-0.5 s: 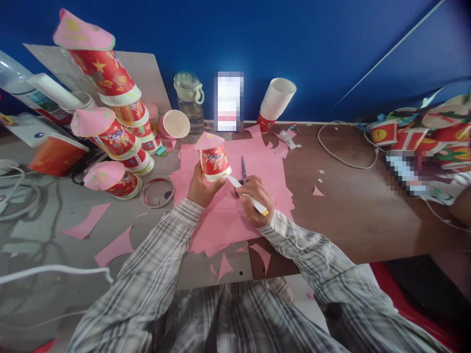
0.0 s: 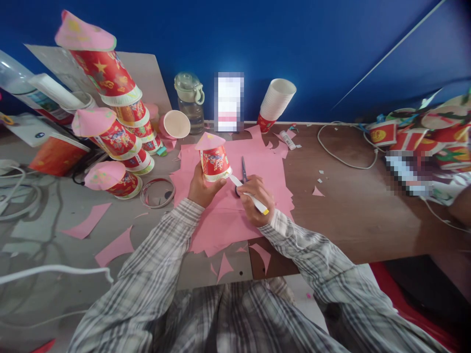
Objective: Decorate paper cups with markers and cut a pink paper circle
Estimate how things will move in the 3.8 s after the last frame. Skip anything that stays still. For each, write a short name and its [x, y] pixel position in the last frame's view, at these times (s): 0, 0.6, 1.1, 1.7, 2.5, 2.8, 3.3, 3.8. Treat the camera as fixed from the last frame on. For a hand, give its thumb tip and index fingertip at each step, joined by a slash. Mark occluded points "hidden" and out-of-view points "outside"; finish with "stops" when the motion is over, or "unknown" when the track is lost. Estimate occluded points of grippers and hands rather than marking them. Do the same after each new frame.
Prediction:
red paper cup with pink cone roof: [214, 160] [213, 160] [214, 160] [215, 161] [215, 160] [215, 160] [217, 161] [228, 168]
white marker with yellow end: [249, 195] [249, 196] [250, 197] [248, 197] [252, 192] [253, 189] [253, 179] [257, 181]
left hand: [227, 179]/[211, 159] [227, 179]/[211, 160] [227, 179]/[210, 160] [228, 180]/[211, 160] [227, 181]/[210, 160] [227, 181]/[210, 160] [225, 184]/[212, 157] [232, 196]/[219, 158]
right hand: [241, 197]/[234, 193] [240, 197]/[233, 193] [241, 199]/[234, 195] [239, 199]/[232, 194] [245, 199]/[237, 186] [242, 194]/[237, 182] [239, 189]/[244, 169] [241, 186]/[245, 171]

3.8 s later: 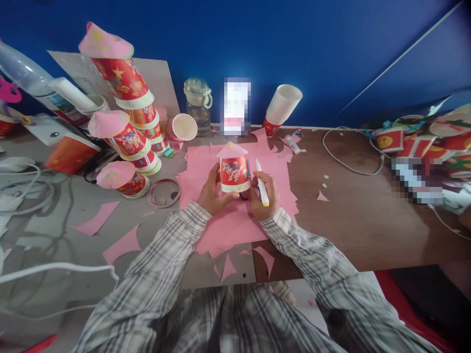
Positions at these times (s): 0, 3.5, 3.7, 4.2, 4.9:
red paper cup with pink cone roof: [234, 171] [264, 157] [263, 159] [262, 162] [256, 163]
white marker with yellow end: [262, 184] [292, 167] [290, 168] [292, 171] [286, 172]
black smartphone: hidden [182, 201] [194, 195] stops
left hand: [238, 198]/[225, 160] [167, 230]/[186, 214] [189, 211]/[205, 199] [262, 209]/[242, 177] [247, 226]/[246, 200]
right hand: [247, 189]/[251, 174] [279, 170]/[279, 159] [280, 169]/[278, 160] [281, 171]/[280, 163] [274, 173]/[275, 166]

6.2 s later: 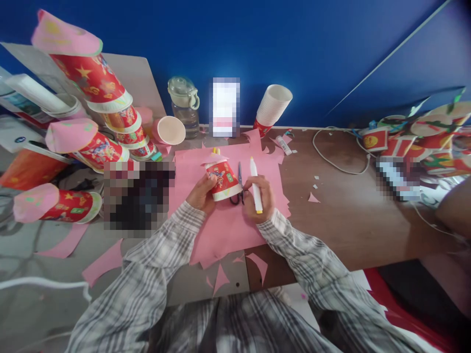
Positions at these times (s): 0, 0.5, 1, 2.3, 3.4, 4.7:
red paper cup with pink cone roof: [222, 177] [221, 177] [229, 183] [238, 194] [218, 175] [219, 175]
white marker with yellow end: [255, 186] [264, 198] [272, 183] [254, 185] [263, 203] [255, 204]
left hand: [218, 174]/[223, 171] [218, 177]/[221, 168] [231, 192]/[217, 156] [244, 210]/[231, 174] [211, 174]/[211, 161] [218, 180]/[213, 165]
right hand: [244, 194]/[244, 183] [256, 202]/[252, 185] [261, 190]/[264, 168] [231, 205]/[235, 178] [255, 211]/[237, 197] [238, 201]/[235, 197]

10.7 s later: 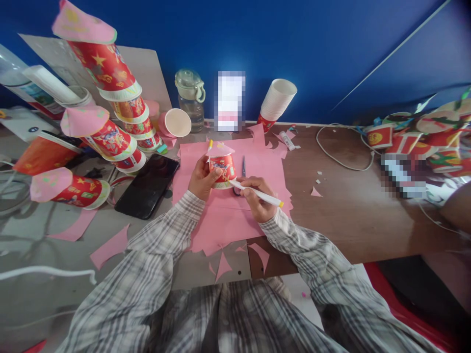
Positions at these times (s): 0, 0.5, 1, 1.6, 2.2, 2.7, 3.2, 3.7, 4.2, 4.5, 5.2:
red paper cup with pink cone roof: [222, 166] [221, 165] [223, 166] [230, 171] [231, 174] [241, 186] [240, 187] [240, 188] [239, 187] [240, 187] [223, 165]
white marker with yellow end: [258, 193] [256, 194] [266, 186] [255, 182] [274, 175] [271, 173] [263, 177] [262, 178] [267, 180] [265, 180] [253, 179]
left hand: [222, 168]/[212, 157] [222, 167]/[212, 157] [219, 165]/[214, 155] [223, 168]/[221, 160] [228, 177]/[219, 154] [242, 202]/[230, 156] [245, 204]/[233, 157] [244, 205]/[234, 158] [244, 203]/[233, 158] [245, 203]/[234, 158] [218, 166]/[211, 152]
right hand: [241, 189]/[238, 187] [240, 191]/[238, 188] [252, 182]/[248, 170] [244, 186]/[241, 171] [257, 178]/[263, 161] [259, 174]/[256, 156] [242, 187]/[242, 165] [240, 189]/[241, 169] [245, 195]/[250, 168] [245, 198]/[248, 167] [234, 189]/[241, 164]

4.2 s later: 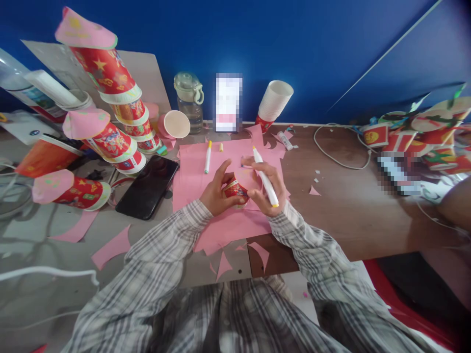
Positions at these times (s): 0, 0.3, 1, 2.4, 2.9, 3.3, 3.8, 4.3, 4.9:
red paper cup with pink cone roof: [238, 186] [239, 187] [222, 165] [239, 164] [238, 164] [226, 156] [227, 156] stops
white marker with yellow end: [265, 178] [263, 179] [252, 178] [259, 176] [258, 176] [272, 181] [267, 189] [263, 193] [264, 192]
left hand: [244, 203]/[232, 158] [244, 202]/[233, 158] [217, 166]/[211, 153] [237, 189]/[240, 163] [238, 189]/[237, 169] [233, 177]/[227, 160] [234, 178]/[227, 161] stops
right hand: [244, 194]/[248, 167] [244, 196]/[247, 167] [233, 188]/[240, 164] [247, 178]/[251, 164] [244, 177]/[250, 163] [259, 186]/[260, 166] [254, 189]/[250, 176] [249, 192]/[245, 181] [250, 189]/[251, 180]

